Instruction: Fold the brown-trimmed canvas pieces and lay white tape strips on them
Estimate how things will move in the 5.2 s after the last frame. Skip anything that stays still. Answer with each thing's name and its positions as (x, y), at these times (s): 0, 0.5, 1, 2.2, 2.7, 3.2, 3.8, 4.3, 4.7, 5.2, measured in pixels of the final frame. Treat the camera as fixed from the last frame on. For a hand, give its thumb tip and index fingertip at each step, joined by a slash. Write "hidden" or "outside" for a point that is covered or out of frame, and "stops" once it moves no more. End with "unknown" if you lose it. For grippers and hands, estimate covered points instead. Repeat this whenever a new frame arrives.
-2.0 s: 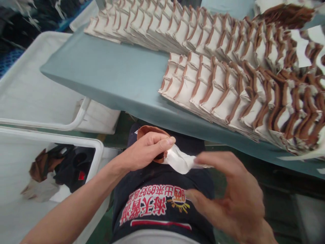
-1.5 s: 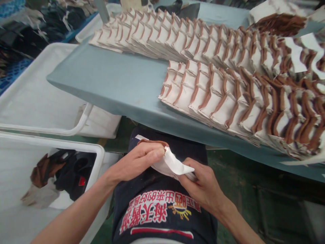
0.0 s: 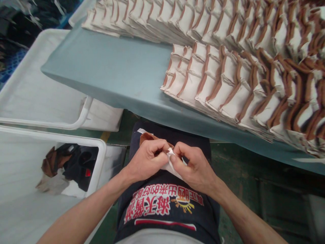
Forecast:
brown-trimmed cream canvas piece: (160, 152) (165, 159) (162, 156) (167, 156) (166, 168) (167, 170) (168, 171) (169, 171) (169, 176) (172, 177)
white tape strip: (171, 155) (174, 160) (173, 161) (179, 172) (175, 188) (177, 186) (176, 196) (171, 193) (179, 202) (187, 211)
left hand: (168, 156)/(168, 161) (174, 163)/(169, 164) (170, 161)/(168, 163) (174, 157)/(170, 164) (164, 160)/(172, 168) (161, 165)/(175, 169) (172, 169)/(160, 176) (166, 163)/(150, 174) (164, 165)/(147, 179) (178, 176)/(163, 185)
right hand: (172, 156)/(178, 164) (175, 159)/(182, 168) (176, 160)/(181, 168) (182, 160)/(185, 163) (172, 164)/(178, 162) (177, 149)/(187, 167) (185, 168)/(187, 181) (180, 168)/(179, 177) (186, 175)/(187, 185) (180, 182)/(203, 200)

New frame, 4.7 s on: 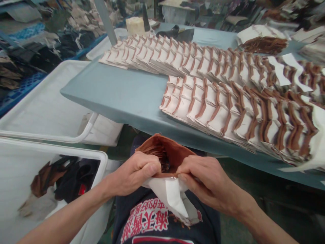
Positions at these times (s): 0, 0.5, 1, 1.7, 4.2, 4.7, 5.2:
brown-trimmed cream canvas piece: (167, 176) (168, 178) (167, 175) (165, 170) (138, 154) (108, 136) (83, 121)
white tape strip: (175, 197) (181, 205) (178, 194) (164, 188) (107, 155) hidden hidden
left hand: (163, 164)/(148, 180) (174, 176)/(162, 185) (161, 146)/(157, 176) (167, 174)/(148, 178) (93, 133)/(82, 149) unknown
right hand: (181, 175)/(182, 184) (176, 181)/(195, 197) (180, 176)/(184, 185) (167, 167)/(172, 173) unknown

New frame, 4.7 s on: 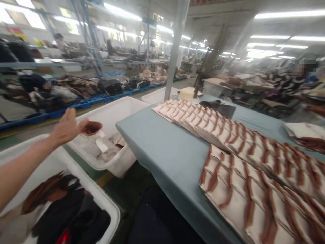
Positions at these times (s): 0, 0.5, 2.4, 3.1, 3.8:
brown-trimmed cream canvas piece: (133, 179) (120, 150) stops
brown-trimmed cream canvas piece: (209, 169) (209, 169) (143, 196) outside outside

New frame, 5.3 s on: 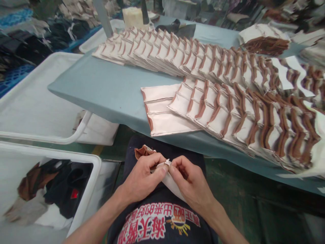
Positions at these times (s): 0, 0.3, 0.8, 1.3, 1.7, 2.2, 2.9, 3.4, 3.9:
brown-trimmed cream canvas piece: (162, 171) (156, 168) (163, 176) (169, 173) (178, 168) (178, 161) (190, 193) (186, 192) (184, 184)
left hand: (167, 165)/(163, 176) (157, 161)/(154, 175) (157, 161)/(164, 177) (174, 168)/(169, 181) (179, 163)/(174, 176) (182, 153)/(177, 166) (191, 170)/(190, 171) (186, 167)/(172, 173) (181, 155)/(163, 172)
right hand: (169, 167)/(173, 175) (162, 168)/(164, 174) (171, 179)/(173, 190) (178, 177)/(180, 187) (189, 177)/(187, 170) (181, 163)/(179, 159) (212, 169)/(193, 146) (187, 154)/(204, 170) (190, 162)/(194, 174)

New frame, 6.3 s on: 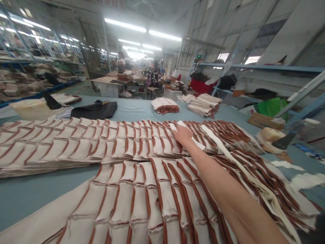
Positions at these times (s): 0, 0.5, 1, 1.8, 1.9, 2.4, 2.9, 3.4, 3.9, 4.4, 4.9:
white tape strip: (173, 127) (160, 157) outside hidden hidden hidden hidden hidden hidden hidden hidden

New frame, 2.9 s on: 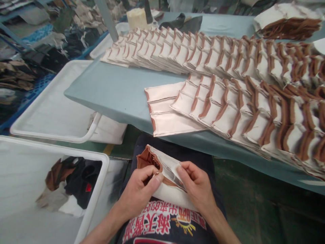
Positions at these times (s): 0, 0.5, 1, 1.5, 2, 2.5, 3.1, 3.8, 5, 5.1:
brown-trimmed cream canvas piece: (165, 180) (166, 174) (165, 170) (165, 170) (167, 172) (169, 175) (165, 169) (166, 168) (172, 179) (171, 179)
white tape strip: (175, 171) (179, 182) (176, 176) (174, 176) (178, 173) (175, 174) (174, 168) (177, 169) (167, 164) (170, 166)
left hand: (162, 174)/(156, 189) (171, 163)/(161, 183) (170, 161)/(158, 179) (169, 170)/(162, 183) (176, 176)/(175, 171) (170, 167)/(169, 180) (150, 151)/(149, 160) (149, 146)/(147, 155) (167, 166)/(166, 174) (169, 167)/(168, 176)
right hand: (176, 167)/(175, 175) (179, 174)/(179, 182) (173, 169)/(176, 177) (169, 166)/(175, 175) (179, 167)/(180, 172) (177, 166)/(175, 171) (194, 173)/(190, 178) (206, 182)/(202, 190) (201, 174)/(199, 160) (181, 174)/(178, 155)

